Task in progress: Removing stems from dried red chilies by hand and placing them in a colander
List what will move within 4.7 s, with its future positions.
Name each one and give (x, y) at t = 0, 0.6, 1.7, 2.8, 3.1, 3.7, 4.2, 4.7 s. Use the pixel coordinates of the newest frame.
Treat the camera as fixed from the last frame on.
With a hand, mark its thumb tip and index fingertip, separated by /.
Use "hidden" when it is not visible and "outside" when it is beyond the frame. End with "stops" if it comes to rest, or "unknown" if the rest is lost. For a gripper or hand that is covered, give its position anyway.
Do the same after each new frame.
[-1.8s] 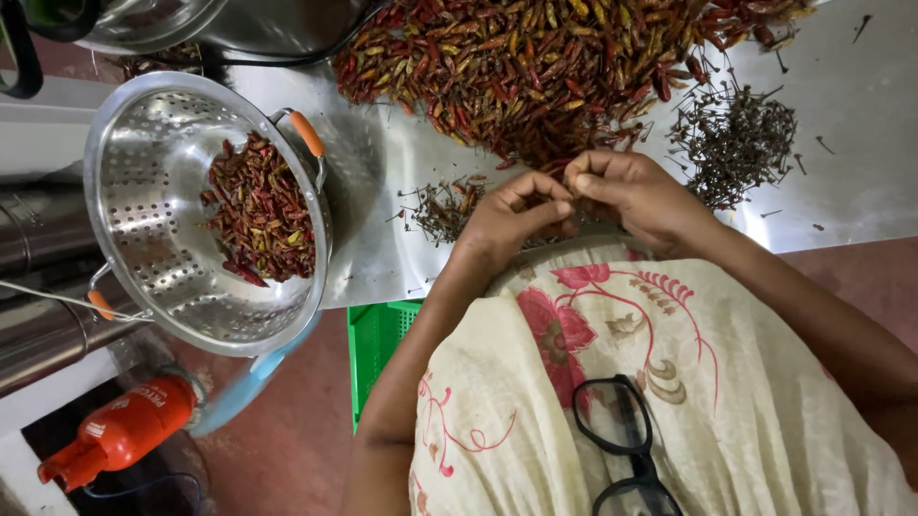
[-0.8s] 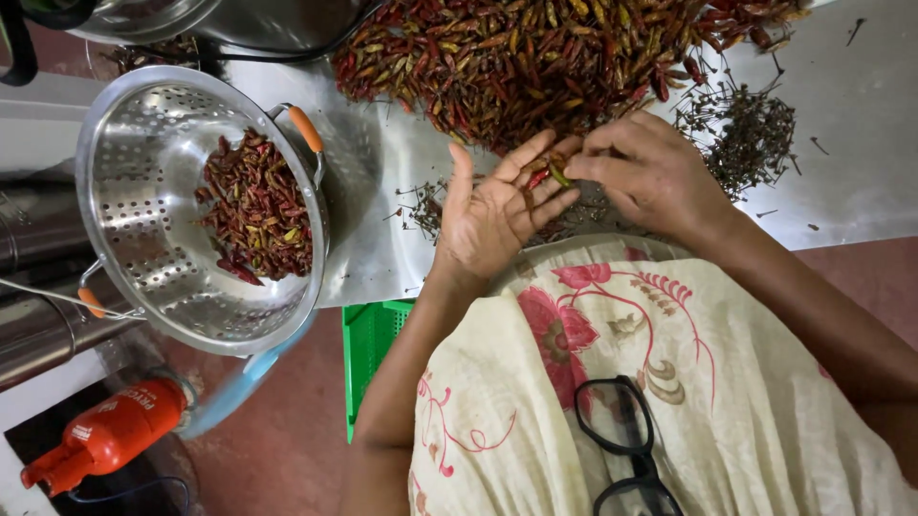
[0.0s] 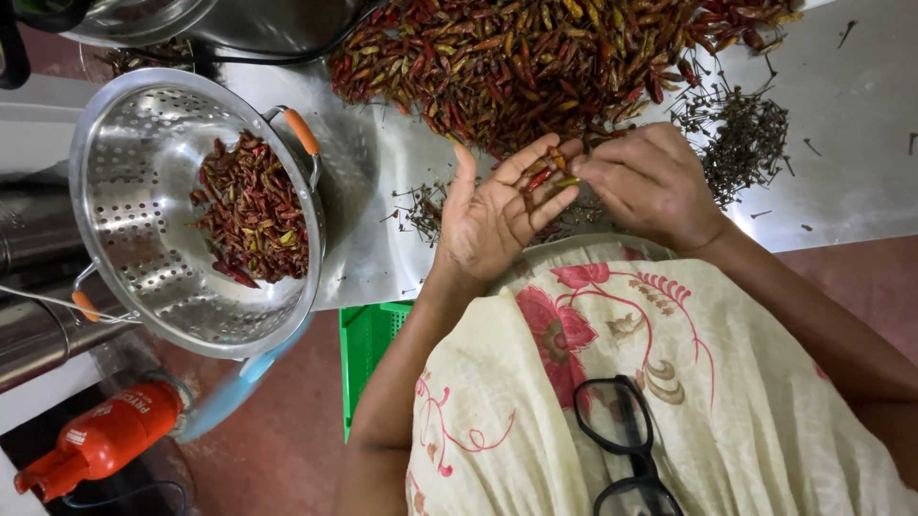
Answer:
small handful of dried chilies: (546, 172) (550, 177) (555, 185) (562, 176) (541, 176) (536, 158) (550, 160) (529, 164)
left hand: (460, 143)/(560, 138) (470, 152)/(562, 144) (546, 180)/(552, 175) (567, 179)/(561, 175) (524, 157)/(543, 158) (523, 133)/(552, 126) (509, 130)/(568, 107) (481, 130)/(551, 110)
right hand: (584, 172)/(580, 167) (570, 163)/(575, 149) (577, 187)/(584, 190) (580, 187)/(584, 181) (660, 160)/(682, 160) (576, 187)/(585, 180) (590, 160)/(575, 141) (595, 165)/(599, 159)

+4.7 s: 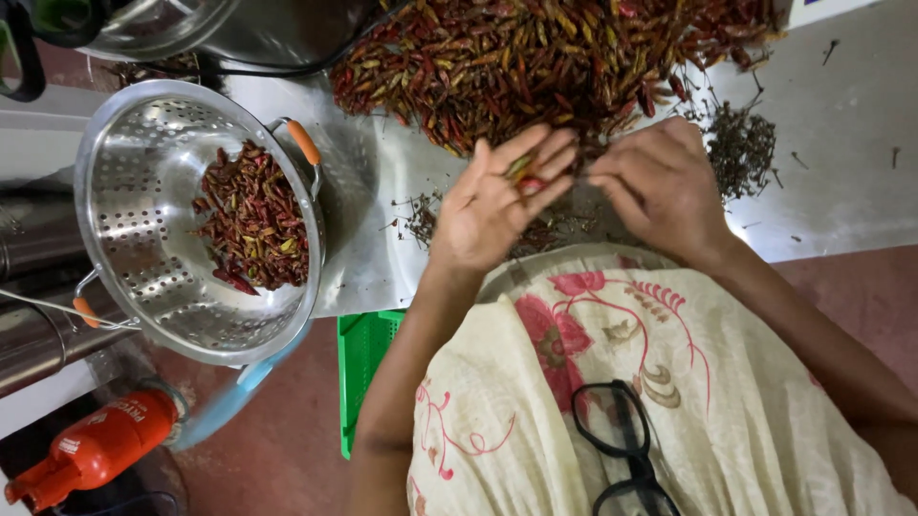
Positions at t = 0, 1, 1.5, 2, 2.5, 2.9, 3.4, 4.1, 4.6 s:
small handful of dried chilies: (525, 175) hidden hidden hidden (496, 189) (495, 194) (501, 196) (506, 193) (511, 187)
left hand: (478, 142)/(546, 124) (508, 174)/(507, 167) (506, 219)/(514, 202) (524, 225)/(539, 206) (494, 186)/(502, 177) (461, 165)/(513, 178) (475, 175)/(524, 176) (495, 178)/(526, 163) (497, 171)/(531, 150)
right hand: (589, 177)/(593, 171) (609, 227)/(607, 222) (555, 251)/(555, 242) (547, 259)/(546, 250) (535, 230)/(539, 226) (515, 200)/(517, 199) (507, 210)/(513, 199) (521, 199)/(527, 198) (512, 197)/(520, 196)

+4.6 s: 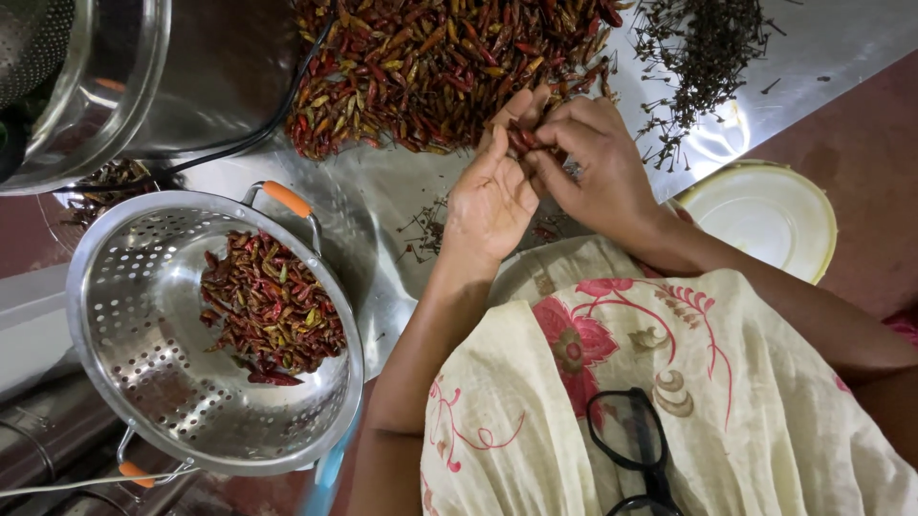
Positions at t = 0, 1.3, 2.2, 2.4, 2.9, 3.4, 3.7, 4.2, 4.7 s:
small handful of dried chilies: (522, 140) (531, 134) (532, 135) (532, 144) (525, 174) (521, 179) hidden hidden hidden
left hand: (500, 129)/(526, 93) (525, 128)/(546, 98) (463, 140)/(538, 105) (509, 153)/(521, 116) (520, 172)/(521, 162) (516, 170)/(518, 160) (442, 178)/(437, 162) (354, 257)/(372, 225) (499, 159)/(506, 178)
right hand: (528, 149)/(537, 142) (523, 142)/(523, 160) (525, 156)/(539, 177) (530, 160)/(543, 178) (533, 177)/(540, 198) (522, 184)/(530, 198) (574, 143)/(572, 163) (672, 83)/(673, 73) (609, 140)/(602, 135)

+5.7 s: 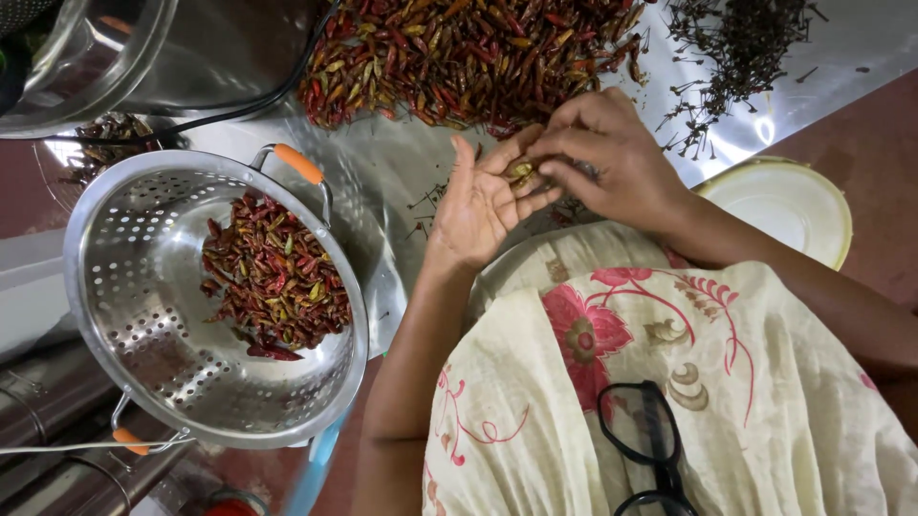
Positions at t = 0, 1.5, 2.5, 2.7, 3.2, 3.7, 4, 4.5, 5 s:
few yellowish dried chilies: (524, 176) hidden (465, 171) (463, 142) hidden hidden hidden hidden hidden
left hand: (455, 140)/(541, 132) (473, 190)/(469, 176) (466, 167)/(465, 172) (464, 150)/(460, 155) (445, 180)/(450, 178) (478, 178)/(462, 178) (469, 178)/(460, 183) (457, 159)/(461, 164) (472, 161)/(471, 156)
right hand: (539, 169)/(533, 150) (563, 179)/(562, 171) (469, 158)/(473, 162) (469, 138)/(471, 138) (656, 90)/(659, 83) (494, 165)/(476, 146) (491, 157)/(486, 148) (473, 172)/(468, 163) (483, 165)/(484, 159)

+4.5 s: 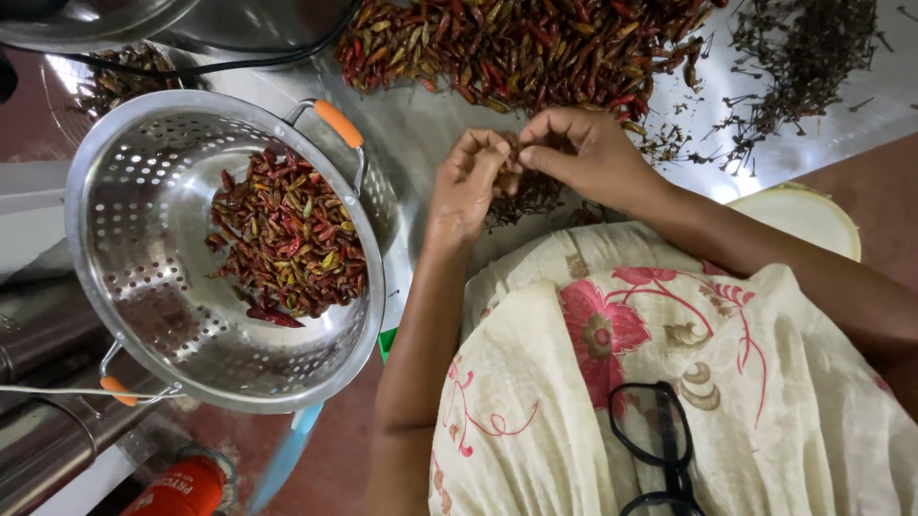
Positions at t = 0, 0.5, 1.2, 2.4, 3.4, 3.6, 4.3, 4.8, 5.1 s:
few dark dried chilies: (512, 158) (524, 155) (524, 162) (522, 158) (524, 170) (521, 172) (525, 183) (524, 156) (534, 159)
left hand: (503, 144)/(505, 150) (517, 149)/(515, 143) (517, 152)/(517, 149) (512, 156)/(513, 146) (520, 169)/(519, 153) (517, 164)/(515, 147) (510, 195)/(504, 180) (517, 149)/(514, 133) (531, 158)/(528, 146)
right hand: (521, 160)/(517, 149) (532, 154)/(534, 148) (529, 156)/(533, 152) (526, 176)/(530, 145) (529, 165)/(534, 171) (524, 178)/(530, 171) (534, 171)/(534, 180) (530, 152)/(534, 150) (539, 158)/(541, 158)

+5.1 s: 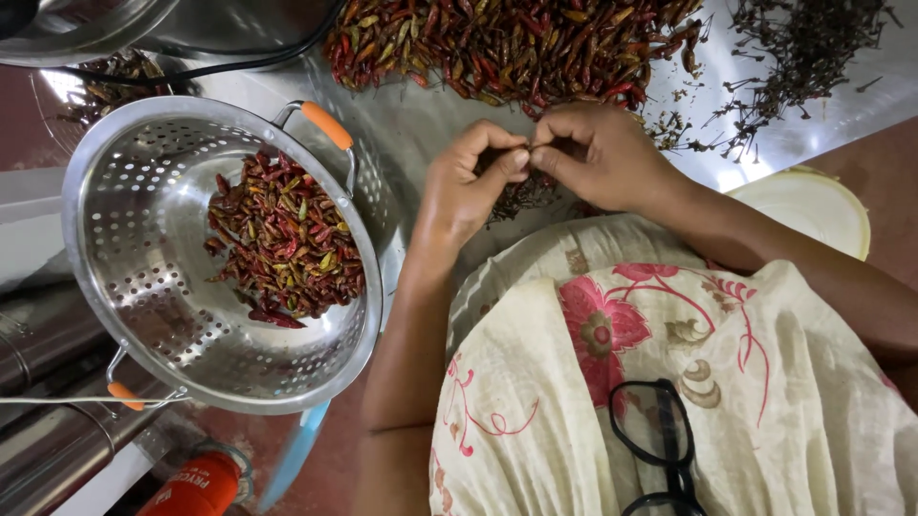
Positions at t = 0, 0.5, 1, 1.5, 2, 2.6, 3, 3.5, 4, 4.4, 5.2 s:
small brown dried chili: hidden hidden hidden hidden (543, 147) (500, 163) hidden hidden hidden hidden hidden
dark red dried chili: hidden hidden hidden hidden hidden hidden hidden hidden (497, 185) (497, 181) (454, 181)
left hand: (524, 151)/(522, 139) (412, 183)/(411, 171) (413, 200)/(412, 171) (519, 168)/(530, 156) (536, 154)/(539, 144) (486, 174)/(497, 164) (479, 179)/(482, 165) (477, 178)/(476, 168) (489, 161)/(511, 170) (432, 147)/(520, 138) (444, 156)/(461, 158)
right hand: (533, 151)/(535, 151) (603, 105)/(610, 106) (740, 67)/(739, 65) (610, 138)/(619, 139) (555, 141)/(552, 131) (620, 98)/(622, 115) (531, 184)/(522, 179) (524, 168)/(524, 160) (535, 168)/(528, 165) (555, 144)/(549, 138) (547, 176)/(558, 142)

